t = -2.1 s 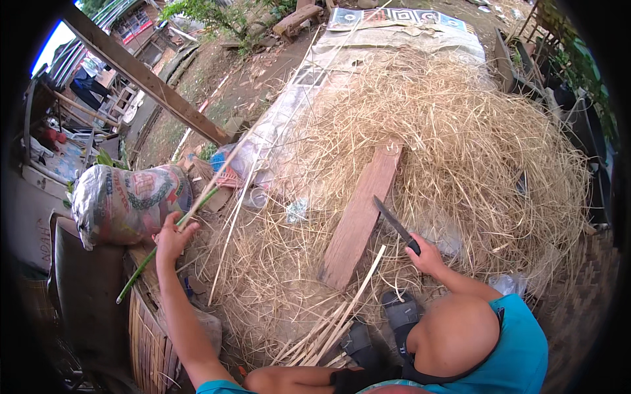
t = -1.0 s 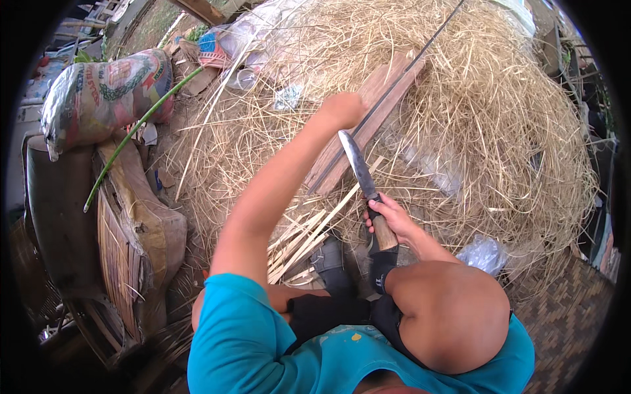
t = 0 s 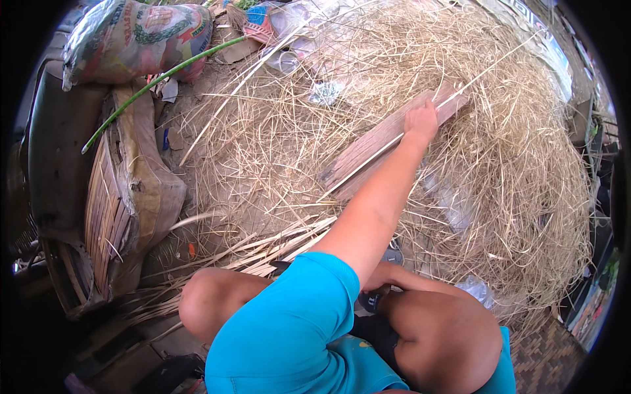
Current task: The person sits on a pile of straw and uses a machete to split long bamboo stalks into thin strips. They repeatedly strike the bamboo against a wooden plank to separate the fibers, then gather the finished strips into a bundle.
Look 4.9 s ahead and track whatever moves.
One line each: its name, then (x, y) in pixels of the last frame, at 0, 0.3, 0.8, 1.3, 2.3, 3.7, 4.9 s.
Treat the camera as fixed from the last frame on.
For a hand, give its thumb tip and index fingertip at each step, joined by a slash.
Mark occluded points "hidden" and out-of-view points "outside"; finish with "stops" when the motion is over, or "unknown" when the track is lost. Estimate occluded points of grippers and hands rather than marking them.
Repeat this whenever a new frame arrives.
machete: (283, 265) (366, 164) (360, 166) (355, 178) (281, 262) (380, 200) (461, 133)
long thin bamboo strip: (434, 108) (434, 111) (436, 110) (437, 114) (436, 111) (438, 116) (422, 130)
left hand: (438, 108)/(428, 113) (436, 110)/(430, 115) (438, 109)/(430, 114) (442, 117)/(431, 119) (437, 111)/(426, 120) (430, 122)/(419, 124) (287, 208)/(286, 214)
right hand: (364, 233)/(359, 221) (379, 209)/(376, 206) (368, 220)/(363, 215) (362, 233)/(360, 215) (335, 261)/(331, 246) (377, 209)/(374, 215) (460, 158)/(464, 155)

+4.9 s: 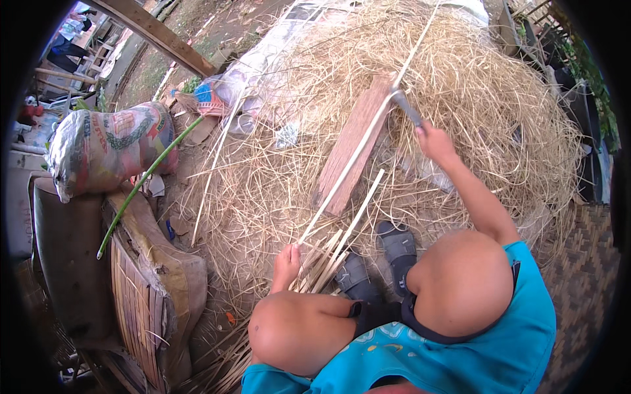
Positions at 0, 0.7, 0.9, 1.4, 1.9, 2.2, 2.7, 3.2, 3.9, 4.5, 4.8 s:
machete: (408, 109) (408, 154) (417, 151) (410, 156) (389, 152) (356, 190) (338, 217) (332, 225) (351, 183) (370, 157) (387, 134)
long thin bamboo strip: (373, 125) (366, 136) (366, 136) (366, 136) (370, 129) (374, 120) (382, 115) (370, 116) (381, 111) (380, 114) (368, 135)
pale flat bamboo strip: (340, 246) (351, 238) (351, 216) (318, 264) hidden hidden hidden hidden hidden hidden hidden
left hand: (298, 244)/(300, 250) (352, 236)/(349, 244) (348, 211)/(347, 226) (316, 269)/(311, 277) (299, 244)/(296, 243) (315, 229)/(318, 237) (317, 236)/(310, 241) (296, 252)/(295, 260) (313, 237)/(308, 242) (307, 236)/(306, 247) (285, 272)/(285, 283)
right hand: (418, 130)/(421, 126) (418, 178)/(419, 169) (423, 171)/(423, 164) (418, 179)/(419, 172) (408, 184)/(409, 163) (380, 208)/(380, 196) (371, 207)/(370, 193) (367, 204)/(364, 190) (373, 205)/(374, 192) (388, 177)/(389, 165) (397, 157)/(399, 149)

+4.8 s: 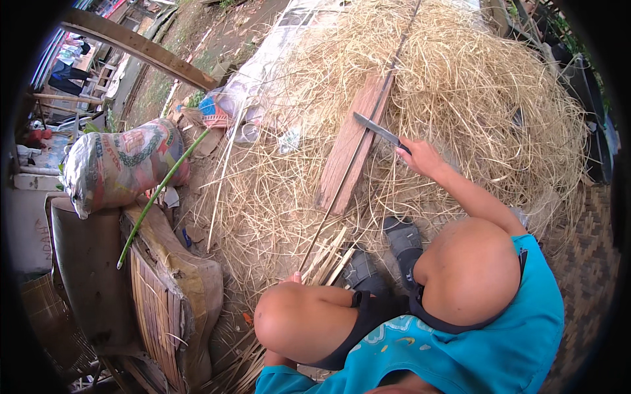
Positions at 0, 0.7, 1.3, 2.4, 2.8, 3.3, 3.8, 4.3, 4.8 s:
machete: (383, 133) (382, 134) (354, 163) (412, 96) (352, 176) (337, 222) (335, 220) (359, 171) (367, 152)
long thin bamboo strip: (363, 136) (372, 136) (363, 130) (364, 125) (360, 128) (357, 139) (362, 138) (363, 139) (355, 162)
left hand: (295, 274)/(296, 284) (320, 242)/(315, 248) (305, 256)/(308, 266) (314, 240)/(311, 247) (317, 236)/(315, 245) (321, 236)/(317, 243) (318, 234)/(319, 245) (320, 233)/(321, 240) (316, 238)/(316, 247)
right hand: (394, 155)/(396, 146) (402, 152)/(403, 143) (371, 181)/(372, 168) (415, 115)/(418, 110) (372, 192)/(370, 180) (364, 223)/(361, 210) (371, 188)/(369, 175) (389, 167)/(390, 158) (384, 171)/(384, 163)

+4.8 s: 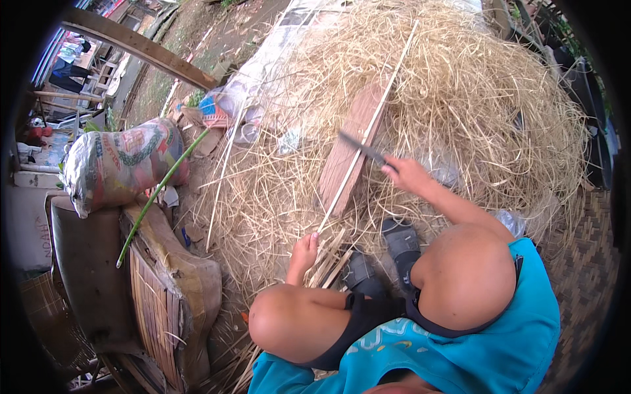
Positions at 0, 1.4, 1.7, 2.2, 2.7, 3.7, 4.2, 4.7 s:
machete: (367, 151) (361, 162) (392, 108) (410, 80) (391, 104) (372, 139) (373, 150) (348, 209)
long thin bamboo strip: (355, 161) (343, 176) (340, 189) (331, 205) (339, 197) (325, 220) (327, 223) (317, 234)
left hand: (315, 236)/(315, 245) (318, 230)/(318, 239) (301, 273)/(302, 282) (297, 271)/(299, 280) (319, 239)/(314, 243) (301, 269)/(303, 284) (319, 236)/(321, 247) (313, 241)/(315, 253)
right hand: (383, 170)/(384, 162) (379, 180)/(379, 168) (405, 128)/(410, 124) (422, 99)/(427, 99) (406, 121)/(410, 114) (390, 151)/(391, 141) (392, 164)/(392, 153) (381, 183)/(376, 169)

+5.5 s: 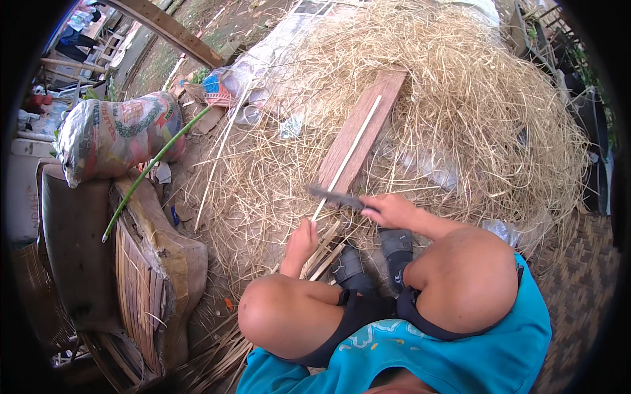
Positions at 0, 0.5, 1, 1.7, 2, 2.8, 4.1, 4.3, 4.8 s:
machete: (342, 199) (347, 201) (401, 123) (354, 181) (384, 133) (407, 120) (422, 169) (421, 173) (427, 165)
long thin bamboo strip: (314, 219) (322, 214) (317, 230) (329, 208) (320, 219) (301, 242) hidden hidden hidden
bundle of bamboo strips: (231, 343) (231, 343) (231, 343) (231, 343) (231, 343) (231, 343) (254, 321) (256, 324) (246, 314)
left hand: (316, 221)/(311, 226) (320, 219)/(318, 227) (310, 243)/(308, 250) (323, 215)/(320, 224) (314, 221)/(314, 238) (301, 238)/(299, 255) (259, 290)/(270, 315) (266, 299)/(269, 315) (231, 310)/(233, 304)
right hand: (366, 211)/(363, 197) (378, 203)/(376, 189) (413, 140)/(416, 134) (395, 165)/(396, 155) (399, 153)/(400, 147) (420, 136)/(424, 130) (457, 202)/(459, 192) (462, 209)/(464, 199) (458, 215)/(461, 205)

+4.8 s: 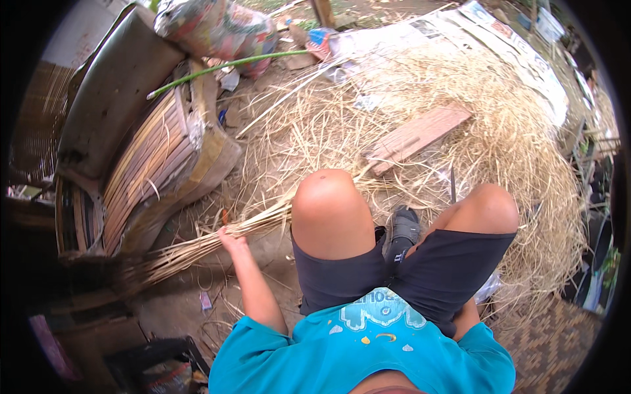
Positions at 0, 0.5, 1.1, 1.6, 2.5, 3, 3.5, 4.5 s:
machete: (453, 187) (451, 195) (443, 208) (438, 212) (428, 218) (427, 219) (433, 223) (451, 235)
bundle of bamboo strips: (240, 230) (242, 201) (246, 214) (243, 162) (246, 86) (237, 24) (511, 112) (510, 211)
left hand: (221, 225)/(225, 222) (210, 203)/(216, 201) (230, 207)/(238, 206) (190, 184)/(198, 178) (184, 128)/(195, 123) (168, 87)/(186, 76) (410, 70)/(429, 65) (260, 226)/(262, 229)
right hand: (459, 239)/(463, 234) (454, 248)/(458, 244) (457, 262)/(461, 259) (461, 242)/(465, 239) (426, 245)/(436, 238) (425, 243)/(433, 236) (444, 192)/(448, 175) (588, 175)/(573, 159)

